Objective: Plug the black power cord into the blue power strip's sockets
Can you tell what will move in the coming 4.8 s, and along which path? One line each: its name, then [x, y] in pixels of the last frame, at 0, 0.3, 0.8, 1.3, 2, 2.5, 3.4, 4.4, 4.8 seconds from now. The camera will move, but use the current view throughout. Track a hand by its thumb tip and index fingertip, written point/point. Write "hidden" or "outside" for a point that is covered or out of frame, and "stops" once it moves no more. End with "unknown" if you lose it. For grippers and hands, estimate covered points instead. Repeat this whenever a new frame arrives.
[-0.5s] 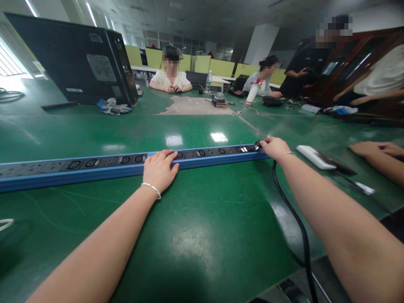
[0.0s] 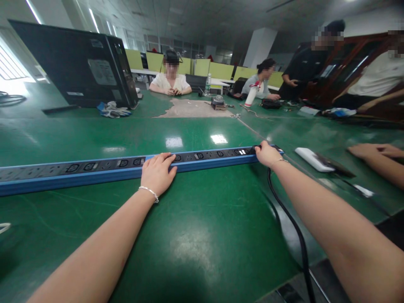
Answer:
black power cord: [291, 217] [299, 211] [299, 218] [299, 219] [292, 217] [292, 218] [286, 214] [281, 207] [279, 207]
right hand: [255, 148]/[258, 149] [273, 134]/[275, 135] [264, 146]/[266, 147] [262, 148]/[265, 147] [257, 144]/[258, 147] [258, 145]/[259, 147] [254, 147]/[257, 149] [256, 148]/[258, 152] unknown

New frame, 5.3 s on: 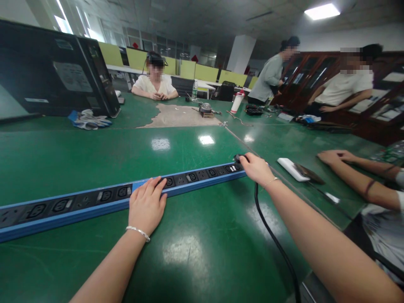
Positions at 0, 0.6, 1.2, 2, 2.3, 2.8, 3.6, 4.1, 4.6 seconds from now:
black power cord: [266, 226] [247, 225] [244, 217] [248, 226] [244, 231] [215, 237] [211, 242] [213, 244] [207, 235]
left hand: [164, 192]/[167, 180] [164, 193]/[167, 179] [167, 193]/[167, 179] [168, 192]/[167, 179] [167, 192]/[167, 180] [167, 192]/[165, 178] [167, 192]/[165, 179] [134, 201]/[130, 184] [124, 208]/[123, 189]
right hand: [239, 158]/[241, 163] [222, 167]/[225, 169] [221, 167]/[225, 167] [222, 165]/[226, 165] [215, 157]/[217, 159] [183, 172]/[184, 172] [178, 175]/[182, 174] stops

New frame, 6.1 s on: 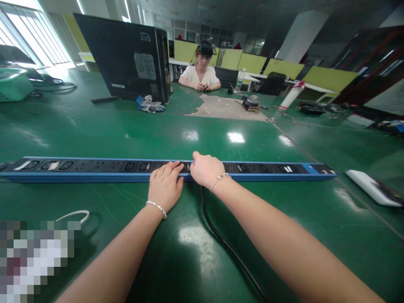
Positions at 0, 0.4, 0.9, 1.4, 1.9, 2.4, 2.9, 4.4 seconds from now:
black power cord: [216, 232] [219, 235] [211, 230] [208, 228] [206, 222] [158, 223] [151, 225] [157, 221]
left hand: [182, 176]/[183, 166] [183, 174]/[182, 162] [201, 162]/[195, 163] [203, 164]/[198, 163] [204, 161]/[196, 162] [161, 151]/[156, 152] [157, 161]/[151, 162] [160, 146]/[148, 145]
right hand: [195, 163]/[194, 162] [203, 159]/[201, 165] [227, 172]/[223, 163] [228, 171]/[222, 163] [227, 171]/[222, 163] [227, 171]/[222, 163] [228, 171]/[222, 163] [224, 177]/[220, 165]

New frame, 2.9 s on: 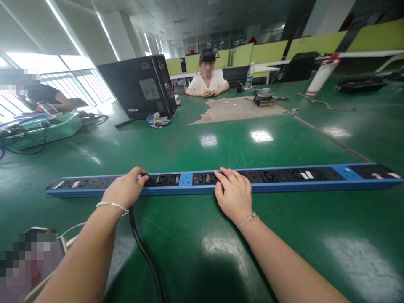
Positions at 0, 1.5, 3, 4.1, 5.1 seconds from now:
black power cord: [138, 240] [136, 238] [176, 254] [211, 250] [215, 250]
left hand: [146, 176]/[144, 176] [137, 164]/[132, 163] [189, 175]/[183, 174] [221, 170]/[218, 171] [221, 169]/[216, 169]
right hand: [219, 182]/[215, 173] [215, 189]/[211, 176] [221, 190]/[218, 171] [243, 188]/[246, 171] [242, 188]/[246, 170]

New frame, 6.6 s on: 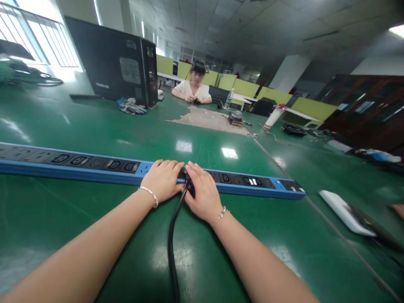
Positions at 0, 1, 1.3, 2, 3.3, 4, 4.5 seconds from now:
black power cord: [171, 234] [190, 223] [241, 226] [245, 232] hidden [279, 244] [309, 253]
left hand: [184, 181]/[184, 165] [191, 185]/[184, 166] stops
right hand: [187, 187]/[186, 168] [202, 170]/[200, 159] [239, 172]/[238, 165] [238, 176]/[235, 170] unknown

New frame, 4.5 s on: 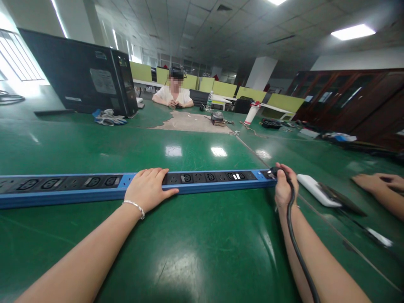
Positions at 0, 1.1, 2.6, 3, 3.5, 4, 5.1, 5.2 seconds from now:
black power cord: [292, 232] [281, 236] [271, 238] [269, 236] [241, 236] [229, 241] [180, 241] [173, 240]
left hand: [177, 189]/[168, 171] [178, 190]/[168, 171] [178, 189]/[168, 171] [177, 189]/[167, 171] [178, 190]/[168, 171] [178, 190]/[169, 171] [172, 184]/[169, 173] [169, 181]/[169, 174]
right hand: [278, 170]/[279, 165] [265, 172]/[262, 167] [254, 174]/[251, 169] [259, 168]/[253, 163] [228, 170]/[224, 166] [223, 177]/[218, 169] [171, 171]/[169, 166] [169, 173]/[168, 167]

